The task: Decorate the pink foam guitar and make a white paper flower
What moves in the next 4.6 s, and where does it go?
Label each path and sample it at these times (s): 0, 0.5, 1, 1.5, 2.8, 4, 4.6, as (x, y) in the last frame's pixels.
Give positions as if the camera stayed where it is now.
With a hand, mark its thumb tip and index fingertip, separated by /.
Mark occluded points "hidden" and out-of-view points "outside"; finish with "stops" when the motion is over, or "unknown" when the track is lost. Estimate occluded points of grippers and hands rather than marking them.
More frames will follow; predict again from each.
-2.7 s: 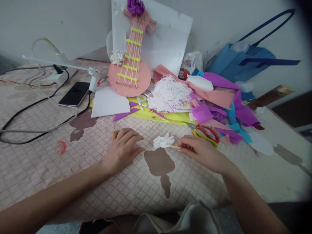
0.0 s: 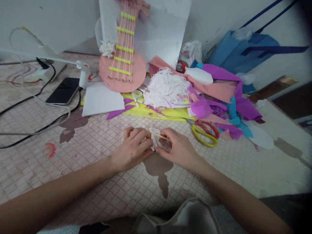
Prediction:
thin wooden stick: (162, 136) (161, 136) (162, 134) (161, 132) (160, 146) (161, 146) hidden
left hand: (151, 148)/(150, 147) (150, 146)/(155, 144) (151, 145)/(154, 144) (155, 148)/(160, 145) (154, 148)/(156, 145) stops
right hand: (159, 148)/(163, 141) (164, 145)/(162, 140) (166, 141)/(163, 138) (166, 140)/(164, 137) (163, 149)/(160, 149) stops

